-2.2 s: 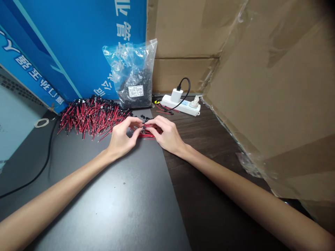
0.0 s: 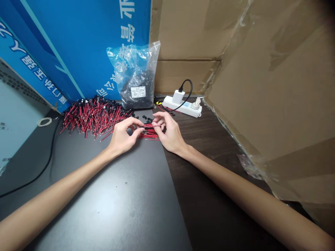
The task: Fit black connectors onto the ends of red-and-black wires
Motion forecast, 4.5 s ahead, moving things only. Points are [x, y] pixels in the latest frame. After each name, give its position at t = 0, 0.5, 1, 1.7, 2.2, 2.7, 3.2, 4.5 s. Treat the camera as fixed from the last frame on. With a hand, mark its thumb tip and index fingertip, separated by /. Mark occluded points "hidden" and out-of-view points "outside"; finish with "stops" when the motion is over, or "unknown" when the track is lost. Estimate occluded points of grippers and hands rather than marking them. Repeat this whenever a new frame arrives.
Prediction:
red-and-black wire with black connector: [150, 126] [149, 126] [146, 124] [129, 120] hidden hidden hidden hidden
red-and-black wire pair: hidden hidden hidden hidden hidden [149, 127] [148, 126] [158, 116]
left hand: [143, 128]/[144, 127] [142, 128]/[143, 128] [138, 125]/[140, 123] [122, 121]/[134, 119] [125, 126]/[135, 124] [129, 127]/[136, 122] [135, 127]/[140, 128] [144, 127]/[146, 118]
right hand: [154, 124]/[153, 118] [156, 118]/[153, 128] [160, 115]/[157, 120] [155, 124]/[151, 117] [156, 125]/[153, 121] [153, 128]/[153, 126] [154, 127]/[153, 127] [160, 117]/[158, 120]

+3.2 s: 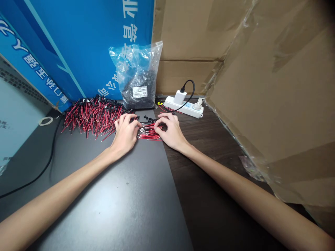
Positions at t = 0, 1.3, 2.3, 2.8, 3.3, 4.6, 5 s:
red-and-black wire pair: [150, 126] [160, 116] [158, 118] [156, 119] [158, 119] [149, 124] [149, 124]
left hand: [136, 127]/[142, 128] [146, 127]/[148, 118] [151, 133]/[154, 120] [146, 130]/[149, 120] [144, 129]/[149, 123] [142, 125]/[142, 117] [144, 125]/[143, 118]
right hand: [156, 127]/[155, 128] [162, 117]/[160, 120] [159, 118]/[158, 122] [156, 121]/[154, 125] [159, 117]/[159, 123] [152, 127]/[152, 129] [152, 128]/[152, 130]

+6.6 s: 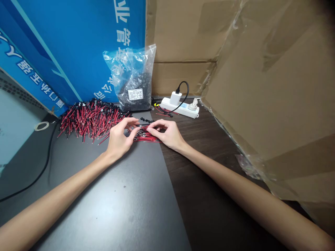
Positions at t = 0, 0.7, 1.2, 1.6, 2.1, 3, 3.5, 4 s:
small black connector: [139, 125] [138, 125] [138, 125] [138, 125] [140, 126] [142, 129] stops
left hand: [139, 128]/[139, 122] [139, 128]/[138, 122] [139, 127]/[138, 122] [138, 128]/[138, 123] [139, 129]/[140, 125] [143, 133]/[144, 128] stops
right hand: [147, 129]/[148, 130] [147, 128]/[147, 129] [147, 128]/[147, 128] [147, 128]/[147, 128] [148, 128]/[147, 129] [147, 129]/[149, 123] [148, 130]/[150, 120] [147, 133]/[147, 122]

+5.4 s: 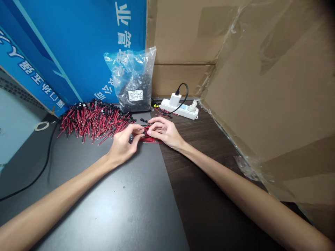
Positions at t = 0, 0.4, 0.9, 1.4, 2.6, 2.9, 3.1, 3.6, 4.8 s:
red-and-black wire pair: [147, 129] [147, 128] [147, 130] [147, 130] [145, 128] [145, 126] [145, 125] [124, 117] hidden
small black connector: [143, 131] [144, 131] [145, 132] [144, 133] [140, 129] [138, 126] [139, 127] [119, 116] hidden
left hand: [142, 134]/[143, 130] [144, 135]/[144, 127] [144, 134]/[145, 132] [145, 135]/[146, 134] [139, 131]/[139, 132] [138, 128]/[138, 128] [139, 128]/[138, 128] [117, 116]/[121, 115] [135, 126]/[140, 128]
right hand: [147, 134]/[148, 124] [147, 134]/[148, 122] [148, 133]/[149, 121] [147, 134]/[149, 124] [149, 128]/[154, 118] [151, 124]/[157, 117] [152, 124]/[158, 118] [150, 129]/[151, 122] [156, 122]/[151, 125]

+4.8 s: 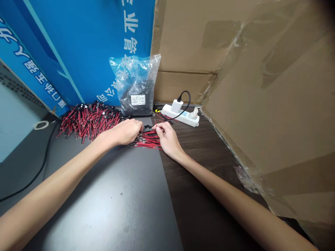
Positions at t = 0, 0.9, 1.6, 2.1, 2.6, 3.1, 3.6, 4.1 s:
short black wire: hidden hidden [140, 134] [141, 134] [134, 130] [140, 126] [144, 127] [146, 128]
left hand: [136, 130]/[140, 132] [139, 133]/[142, 133] [137, 133]/[137, 132] [136, 135]/[137, 135] [140, 127]/[140, 128] [139, 127]/[142, 121] [142, 128]/[142, 123] [143, 128]/[142, 124]
right hand: [157, 127]/[152, 129] [148, 133]/[146, 135] [145, 139]/[141, 140] [144, 138]/[142, 139] [147, 133]/[146, 137] [150, 130]/[149, 134] stops

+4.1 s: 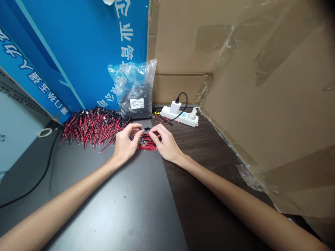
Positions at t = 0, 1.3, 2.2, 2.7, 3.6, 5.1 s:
left hand: [143, 131]/[142, 127] [147, 134]/[143, 131] [148, 135]/[144, 132] [148, 136]/[145, 133] [144, 132]/[140, 129] [147, 134]/[143, 132]

